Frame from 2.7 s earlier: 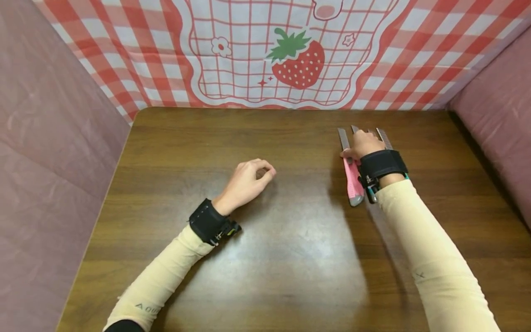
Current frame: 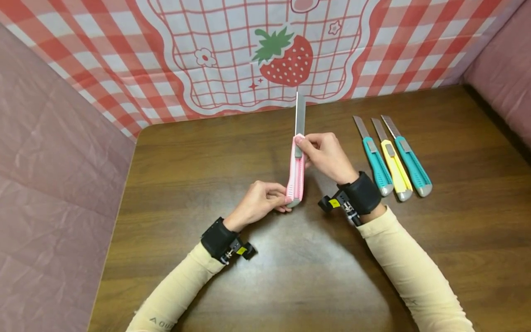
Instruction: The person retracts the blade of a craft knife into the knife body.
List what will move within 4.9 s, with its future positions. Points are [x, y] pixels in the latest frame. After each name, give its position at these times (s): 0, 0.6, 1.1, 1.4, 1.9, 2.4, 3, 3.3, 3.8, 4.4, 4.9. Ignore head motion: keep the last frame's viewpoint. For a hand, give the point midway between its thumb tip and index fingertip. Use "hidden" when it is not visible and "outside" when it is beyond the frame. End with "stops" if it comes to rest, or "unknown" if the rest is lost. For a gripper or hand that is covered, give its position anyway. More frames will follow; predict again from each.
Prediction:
pink craft knife: [297, 162] [297, 163] [296, 161] [295, 161] [296, 161] [294, 165] [293, 163] [292, 163] [290, 159] stops
left hand: [296, 199] [297, 198] [295, 196] [295, 195] [296, 195] [295, 197] [294, 195] [293, 194] [290, 188] [287, 183] [287, 183]
right hand: [300, 145] [301, 147] [298, 146] [298, 151] [301, 153] [298, 157] [294, 155] [293, 157] [292, 152] stops

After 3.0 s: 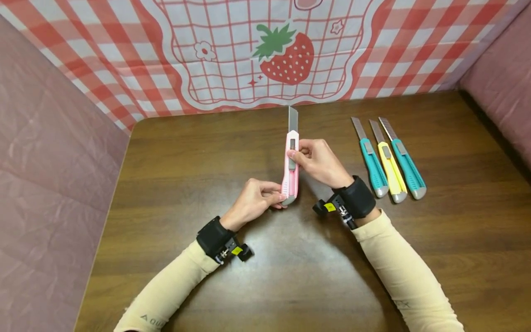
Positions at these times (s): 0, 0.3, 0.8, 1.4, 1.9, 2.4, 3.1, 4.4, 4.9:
pink craft knife: [291, 162] [291, 162] [289, 157] [286, 153] [286, 154] [284, 155] [284, 157] [280, 150] [279, 150]
left hand: [291, 194] [290, 193] [288, 186] [285, 181] [285, 182] [284, 182] [284, 182] [279, 176] [279, 176]
right hand: [293, 154] [292, 156] [291, 151] [288, 153] [288, 154] [286, 155] [285, 159] stops

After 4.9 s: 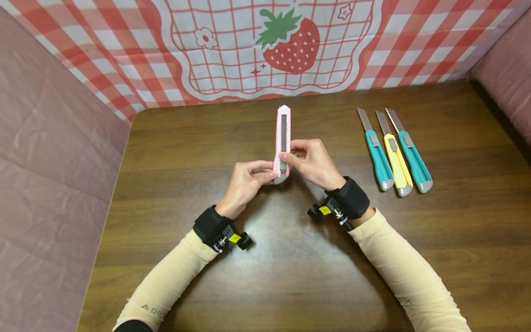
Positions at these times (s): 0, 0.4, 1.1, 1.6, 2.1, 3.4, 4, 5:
pink craft knife: [283, 143] [280, 141] [280, 142] [279, 141] [280, 140] [229, 147] [221, 149] [222, 147]
left hand: [282, 170] [281, 167] [282, 168] [281, 168] [279, 165] [232, 156] [221, 156] [226, 159]
right hand: [286, 155] [284, 155] [283, 155] [281, 157] [283, 155] [277, 161] [276, 165] [275, 167]

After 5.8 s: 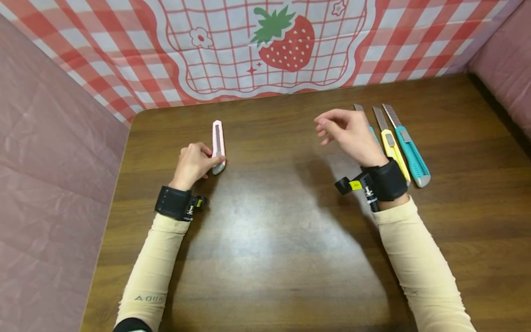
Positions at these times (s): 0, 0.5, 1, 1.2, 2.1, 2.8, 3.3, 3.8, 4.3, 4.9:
teal craft knife: [373, 136] [373, 136] [373, 136] [373, 136] [373, 150] [333, 137] [306, 147] [300, 150] [302, 148] [305, 148]
left hand: [224, 159] [224, 159] [221, 146] [228, 142] [256, 158] [281, 177] [293, 181] stops
right hand: [321, 122] [372, 107] [376, 121] [374, 131] [371, 142] [333, 130] [307, 137] [300, 139] [301, 134] [304, 135]

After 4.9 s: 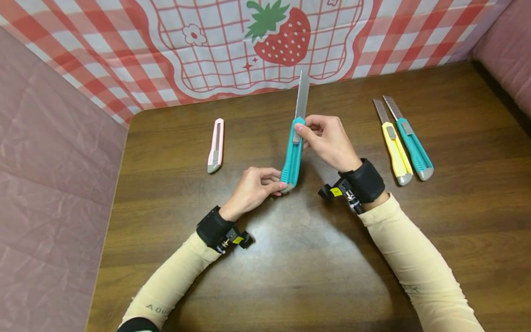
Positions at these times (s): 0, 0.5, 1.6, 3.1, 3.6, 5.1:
right hand: [301, 131] [300, 132] [298, 133] [296, 134] [294, 135] [292, 138]

